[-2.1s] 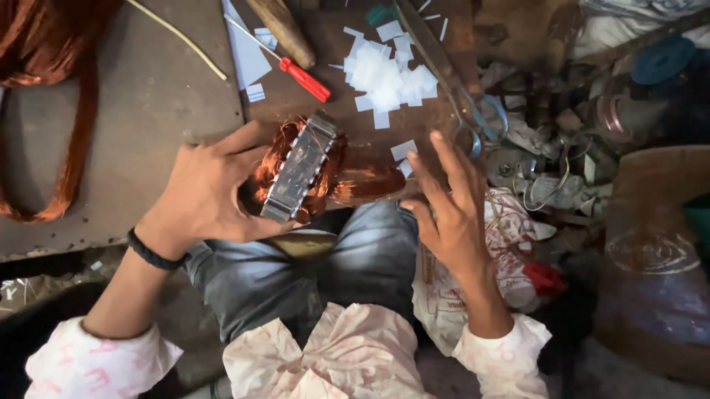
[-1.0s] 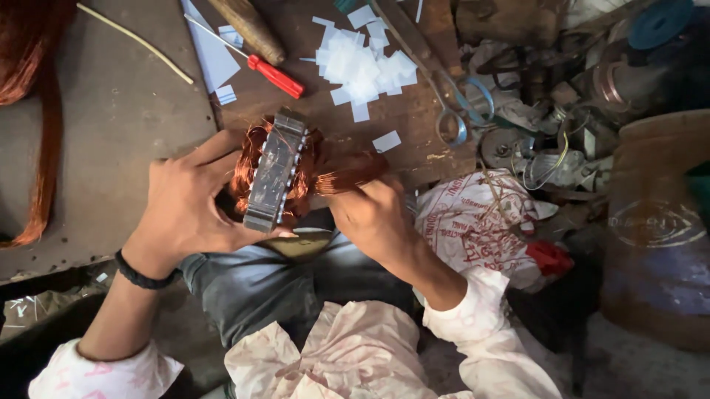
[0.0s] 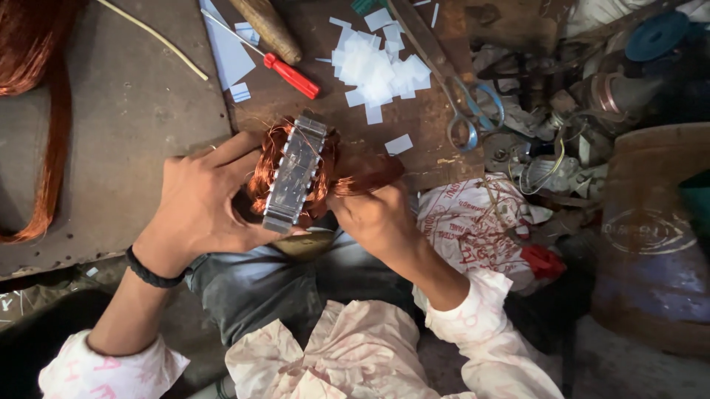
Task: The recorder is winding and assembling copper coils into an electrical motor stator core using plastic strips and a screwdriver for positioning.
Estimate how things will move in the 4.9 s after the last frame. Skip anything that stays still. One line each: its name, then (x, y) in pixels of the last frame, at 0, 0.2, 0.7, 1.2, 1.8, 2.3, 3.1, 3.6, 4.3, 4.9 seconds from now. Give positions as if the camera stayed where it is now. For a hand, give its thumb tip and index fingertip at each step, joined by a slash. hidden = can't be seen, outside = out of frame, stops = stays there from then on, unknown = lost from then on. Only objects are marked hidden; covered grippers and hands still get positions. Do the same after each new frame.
motor stator core with copper coils: (295, 174) (293, 174) (297, 169) (293, 169) (285, 167) (275, 170) (278, 175) (281, 179) (284, 177) (287, 178)
left hand: (295, 227)/(271, 158) (294, 227)/(275, 155) (275, 224)/(260, 161) (263, 193)/(279, 179) (258, 185)/(282, 179) (234, 184)/(239, 172) (238, 190)/(247, 163) (237, 202)/(243, 168) (249, 198)/(248, 165) (257, 189)/(261, 138)
right hand: (333, 190)/(339, 191) (340, 187)/(336, 183) (335, 197)/(337, 198) (298, 206)/(294, 186) (330, 177)/(331, 131) (319, 190)/(319, 182) (319, 198)/(322, 194) (320, 196)/(321, 194) (328, 191)/(323, 181) (310, 214)/(303, 199)

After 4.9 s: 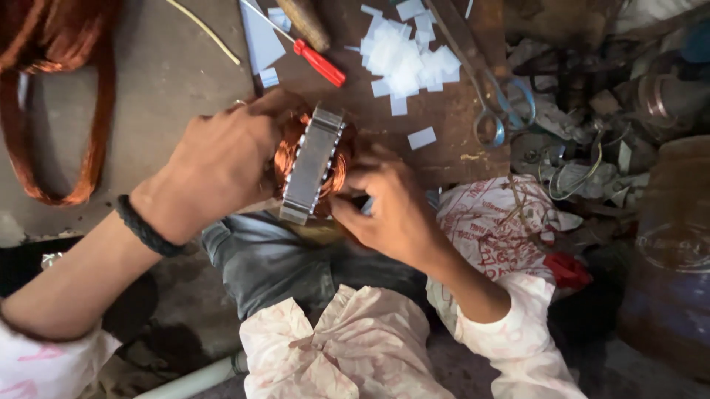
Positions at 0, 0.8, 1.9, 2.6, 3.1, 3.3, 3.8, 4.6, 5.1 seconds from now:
left hand: (283, 173)/(291, 124) (271, 173)/(264, 147) (270, 171)/(288, 158) (291, 162)/(280, 143) (286, 161)/(282, 142) (283, 166)/(273, 152) (282, 167)/(285, 143) (284, 170)/(277, 156) (279, 195)/(290, 185)
right hand: (332, 202)/(326, 187) (352, 180)/(357, 167) (361, 183)/(357, 178) (395, 186)/(397, 170) (381, 148)/(382, 173) (361, 187)/(354, 176) (349, 200)/(346, 193) (373, 185)/(361, 173) (340, 211)/(339, 194)

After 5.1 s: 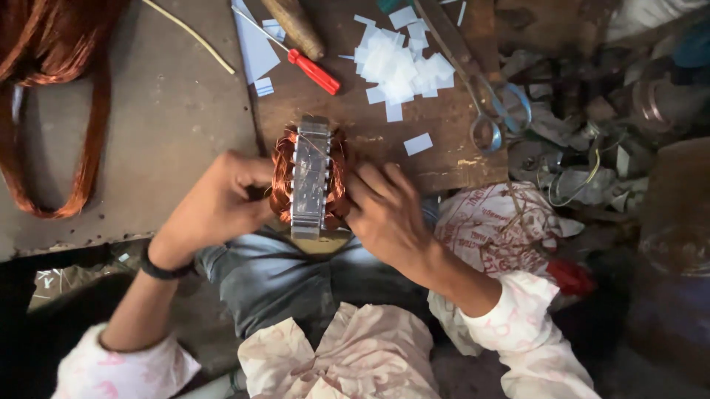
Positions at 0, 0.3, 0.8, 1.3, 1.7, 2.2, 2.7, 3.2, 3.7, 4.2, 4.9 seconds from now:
motor stator core with copper coils: (309, 178) (311, 176) (310, 181) (309, 180) (315, 173) (313, 173) (299, 173) (325, 161) (315, 173) (316, 180) (324, 174)
left hand: (281, 197)/(293, 186) (297, 199)/(304, 196) (273, 180)/(273, 175) (272, 189)/(272, 184) (281, 180)/(290, 161) (279, 185)/(288, 165) (258, 193)/(264, 155) (281, 171)/(279, 165) (264, 181)/(271, 169) (275, 178)/(275, 174) (292, 173)/(296, 159)
right hand: (344, 212)/(343, 195) (349, 204)/(348, 186) (358, 188)/(353, 180) (359, 190)/(353, 180) (359, 188)/(354, 170) (356, 190)/(356, 180) (345, 191)/(342, 177) (360, 185)/(359, 171) (362, 187)/(362, 176) (355, 199)/(356, 186) (363, 190)/(361, 178)

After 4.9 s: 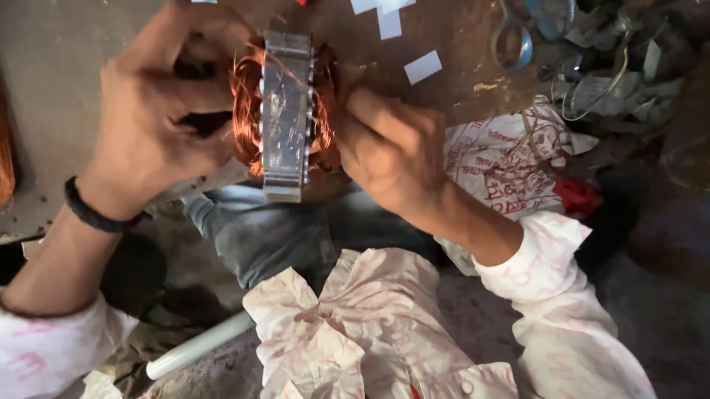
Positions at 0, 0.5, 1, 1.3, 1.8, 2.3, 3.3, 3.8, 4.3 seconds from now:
motor stator core with copper coils: (286, 115) (277, 104) (265, 102) (265, 96) (263, 100) (274, 108) (258, 79) (241, 68) (298, 67)
small white plastic strip: (423, 68) (423, 68) (407, 119) (407, 119) (310, 137) hidden hidden hidden hidden
left hand: (247, 119)/(247, 99) (232, 165)/(226, 143) (268, 163)/(232, 111) (270, 162)/(242, 100) (268, 163)/(247, 93) (263, 173)/(232, 116) (253, 89)/(208, 23) (212, 83)/(204, 33) (385, 23)/outside
right hand: (339, 130)/(333, 116) (367, 137)/(360, 121) (423, 128)/(406, 116) (425, 121)/(413, 106) (321, 130)/(312, 111) (327, 122)/(326, 111) (324, 120)/(308, 105) (314, 122)/(298, 106) (338, 184)/(332, 135)

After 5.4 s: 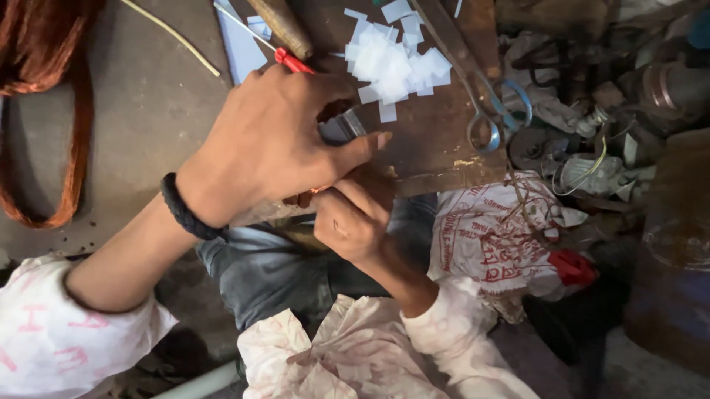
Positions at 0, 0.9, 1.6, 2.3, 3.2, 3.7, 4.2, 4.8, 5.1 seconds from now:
motor stator core with copper coils: (331, 144) (321, 146) (255, 177) (298, 181) (314, 174) (303, 171) (305, 174) (304, 178) (301, 173)
left hand: (376, 140)/(346, 107) (375, 141)/(300, 128) (185, 210)/(124, 69) (297, 246)/(281, 102) (287, 224)/(269, 187) (243, 187)/(251, 153) (262, 184)/(265, 168) (288, 170)/(295, 162) (281, 167)/(300, 155)
right hand: (326, 187)/(318, 191) (334, 182)/(340, 189) (412, 244)/(413, 218) (359, 245)/(354, 220) (354, 190)/(351, 187) (359, 178)/(355, 155) (349, 178)/(337, 161) (375, 200)/(357, 187) (361, 199)/(338, 186)

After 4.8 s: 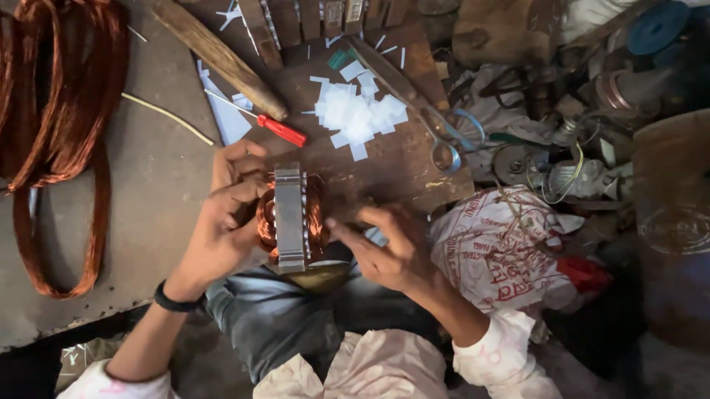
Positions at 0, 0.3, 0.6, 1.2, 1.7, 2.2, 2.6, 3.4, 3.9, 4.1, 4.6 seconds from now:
left hand: (274, 213)/(279, 206) (267, 212)/(283, 199) (280, 232)/(295, 200) (277, 215)/(294, 195) (277, 218)/(293, 200) (283, 232)/(297, 199) (277, 224)/(294, 198) (269, 230)/(276, 204) (276, 229)/(277, 200) (276, 225)/(274, 200) (278, 225)/(281, 199)
right hand: (357, 230)/(336, 220) (344, 231)/(320, 221) (342, 231)/(318, 215) (338, 229)/(321, 219) (342, 228)/(324, 218) (343, 228)/(320, 213) (339, 229)/(328, 222) (335, 223)/(320, 207) (327, 220)/(316, 203) (326, 223)/(317, 205) (331, 223)/(322, 207)

